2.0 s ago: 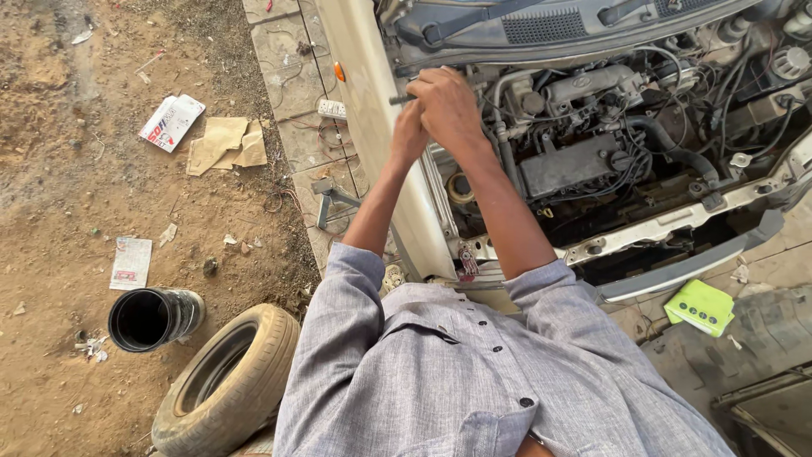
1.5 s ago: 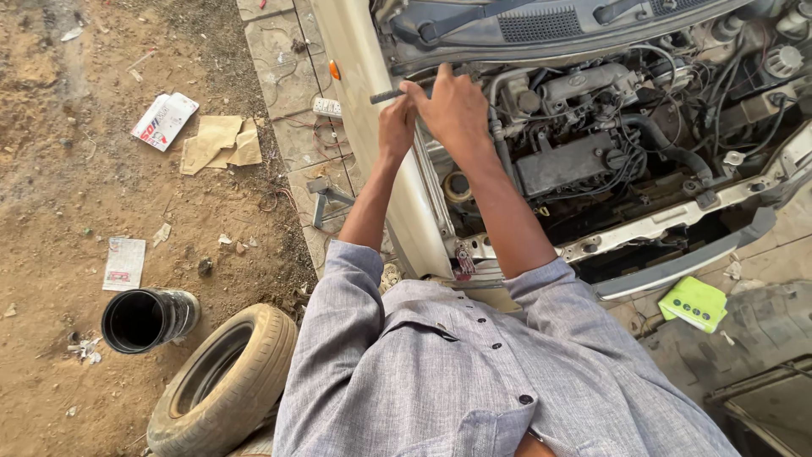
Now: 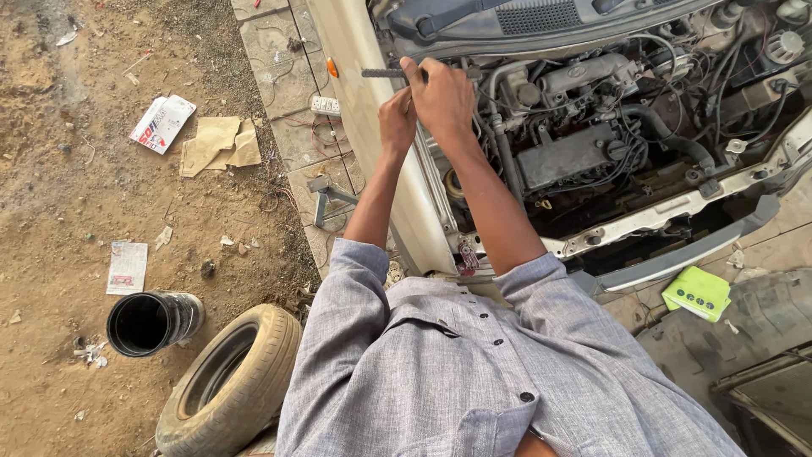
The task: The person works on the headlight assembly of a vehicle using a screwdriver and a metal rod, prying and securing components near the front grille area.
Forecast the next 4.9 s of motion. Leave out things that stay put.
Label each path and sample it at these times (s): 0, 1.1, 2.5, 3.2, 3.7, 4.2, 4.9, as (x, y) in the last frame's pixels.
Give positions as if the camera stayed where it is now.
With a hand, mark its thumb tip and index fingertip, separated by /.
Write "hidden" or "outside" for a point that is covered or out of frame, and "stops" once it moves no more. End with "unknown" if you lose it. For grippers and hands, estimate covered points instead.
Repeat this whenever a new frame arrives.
T-handle socket wrench: (403, 75) (409, 76) (456, 85) (435, 74) (426, 91) (417, 77) (428, 78)
left hand: (414, 99)/(417, 85) (410, 108)/(415, 89) (433, 102)/(429, 96) (425, 102)/(423, 96) (429, 103)/(424, 99) (424, 104)/(419, 105) (425, 102)/(423, 94)
right hand: (401, 62)/(423, 83) (421, 87)/(410, 47) (449, 93)/(494, 34) (428, 107)/(446, 66) (447, 91)/(435, 76) (400, 88)/(421, 76) (431, 104)/(435, 60)

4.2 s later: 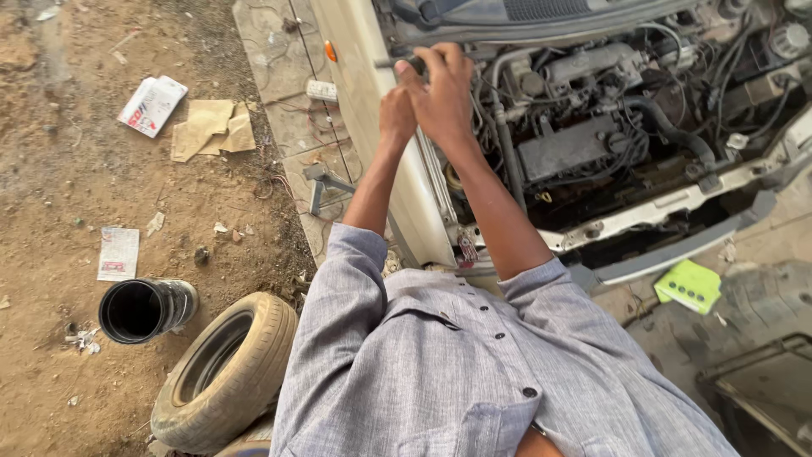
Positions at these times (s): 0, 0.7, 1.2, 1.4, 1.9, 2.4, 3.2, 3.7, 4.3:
T-handle socket wrench: (416, 65) (428, 66) (420, 73) (430, 73) (432, 80) (433, 87) (447, 64) (455, 53) (450, 63)
left hand: (423, 93)/(418, 94) (424, 91)/(422, 83) (424, 91)/(424, 87) (429, 88)/(424, 88) (425, 93)/(424, 88) (424, 89)/(422, 86) (424, 93)/(431, 67) (435, 83)/(436, 70) (434, 84)/(432, 74)
right hand: (399, 76)/(420, 64) (431, 94)/(436, 48) (433, 74)/(429, 46) (437, 60)/(452, 63) (441, 75)/(422, 45) (429, 71)/(447, 27) (468, 48)/(477, 34) (454, 61)/(461, 26) (450, 60)/(480, 26)

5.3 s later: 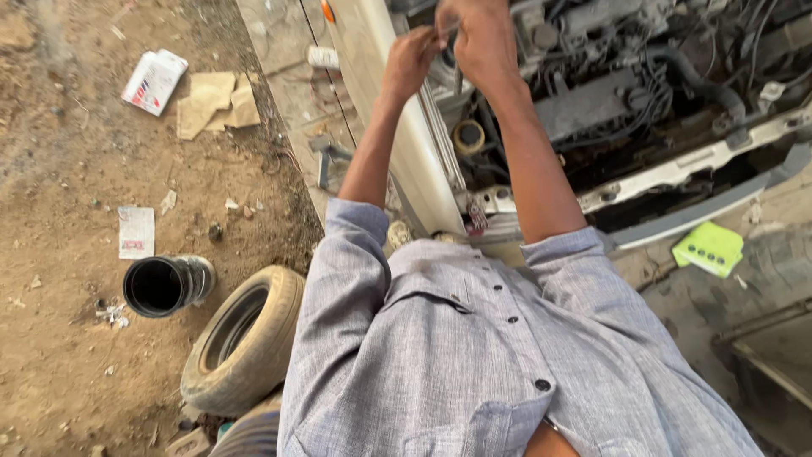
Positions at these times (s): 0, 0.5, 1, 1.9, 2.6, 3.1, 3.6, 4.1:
T-handle socket wrench: (449, 36) (449, 41) (455, 31) (464, 8) (490, 32) (601, 176) (587, 240) (595, 231)
left hand: (441, 44)/(440, 32) (444, 47)/(440, 37) (446, 45)/(444, 32) (447, 50)/(442, 40) (418, 72)/(420, 72) (423, 45)/(423, 46) unknown
right hand: (459, 14)/(452, 19) (462, 37)/(450, 31) (461, 29)/(455, 11) (450, 29)/outside (496, 45)/(504, 7) (599, 184)/(614, 169) (583, 245)/(594, 234) (590, 238)/(600, 223)

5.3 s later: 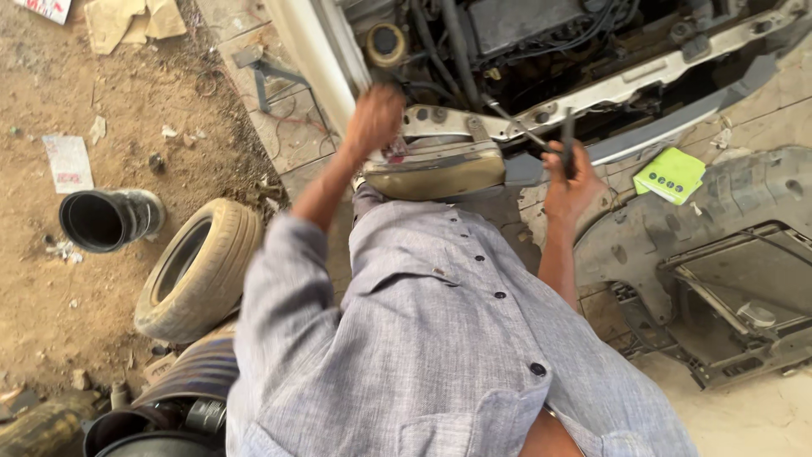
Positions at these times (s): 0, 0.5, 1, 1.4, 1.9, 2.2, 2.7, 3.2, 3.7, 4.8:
T-handle socket wrench: (556, 147) (527, 150) (483, 212) (578, 216) (694, 184) outside outside outside outside outside
left hand: (394, 111)/(397, 108) (409, 190)/(413, 181) (443, 196)/(443, 171) (530, 200)/(529, 195) (622, 182)/(618, 176) (679, 133)/(694, 104) (777, 62)/(785, 42) (727, 23)/(720, 6) (710, 2)/outside (704, 1)/outside
right hand: (551, 154)/(562, 137) (528, 163)/(537, 145) (493, 227)/(500, 213) (598, 225)/(608, 216) (723, 191)/(737, 185) outside unknown

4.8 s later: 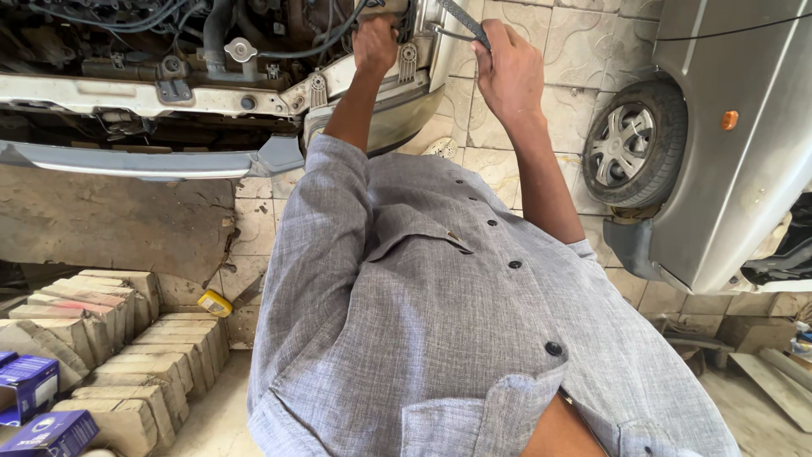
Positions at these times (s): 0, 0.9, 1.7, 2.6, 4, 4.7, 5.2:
T-handle socket wrench: (467, 30) (438, 25) (432, 8) (419, 52) (444, 24) (445, 22) (422, 19)
left hand: (393, 30)/(394, 22) (440, 41)/(439, 33) (439, 46)/(437, 25) (436, 67)/(439, 38) (434, 44)/(438, 27) (438, 41)/(436, 32) (441, 31)/(434, 26)
right hand: (474, 42)/(485, 31) (449, 45)/(460, 33) (429, 23)/(447, 27) (387, 37)/(403, 11) (441, 44)/(442, 5) (451, 33)/(431, 7) (452, 31)/(437, 5)

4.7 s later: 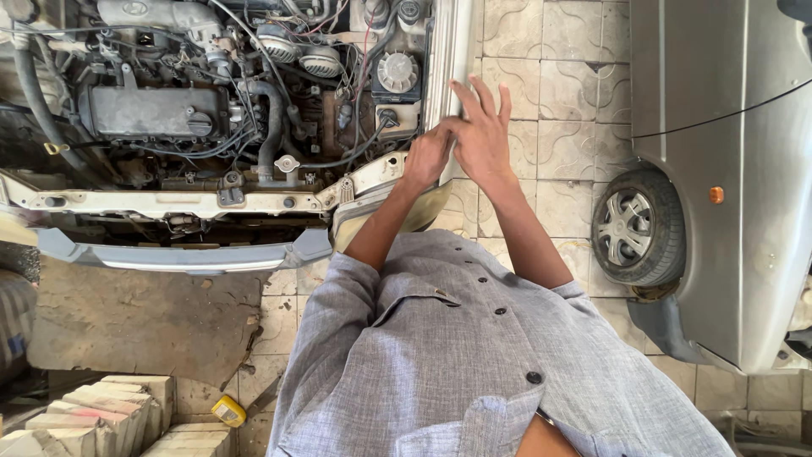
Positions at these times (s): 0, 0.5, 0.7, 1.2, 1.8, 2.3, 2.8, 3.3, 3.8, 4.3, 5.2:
T-handle socket wrench: (457, 123) (438, 122) (449, 112) (464, 111) (461, 112) (466, 111) (447, 113) (442, 105) (456, 111) (452, 105) (519, 156)
left hand: (450, 136)/(449, 130) (452, 129)/(447, 126) (450, 129)/(447, 121) (454, 124)/(461, 114) (452, 125)/(457, 108) (456, 123)/(452, 113) (454, 123)/(448, 122) (454, 124)/(452, 118) (458, 126)/(455, 117) (454, 122)/(447, 114) (432, 146)/(436, 143)
right hand: (463, 131)/(447, 115) (464, 130)/(451, 114) (455, 127)/(458, 108) (463, 122)/(463, 97) (473, 129)/(451, 115) (448, 112)/(464, 116) (462, 121)/(456, 99) (455, 127)/(450, 93) (460, 118)/(452, 101) (444, 125)/(457, 88) (522, 171)/(535, 150)

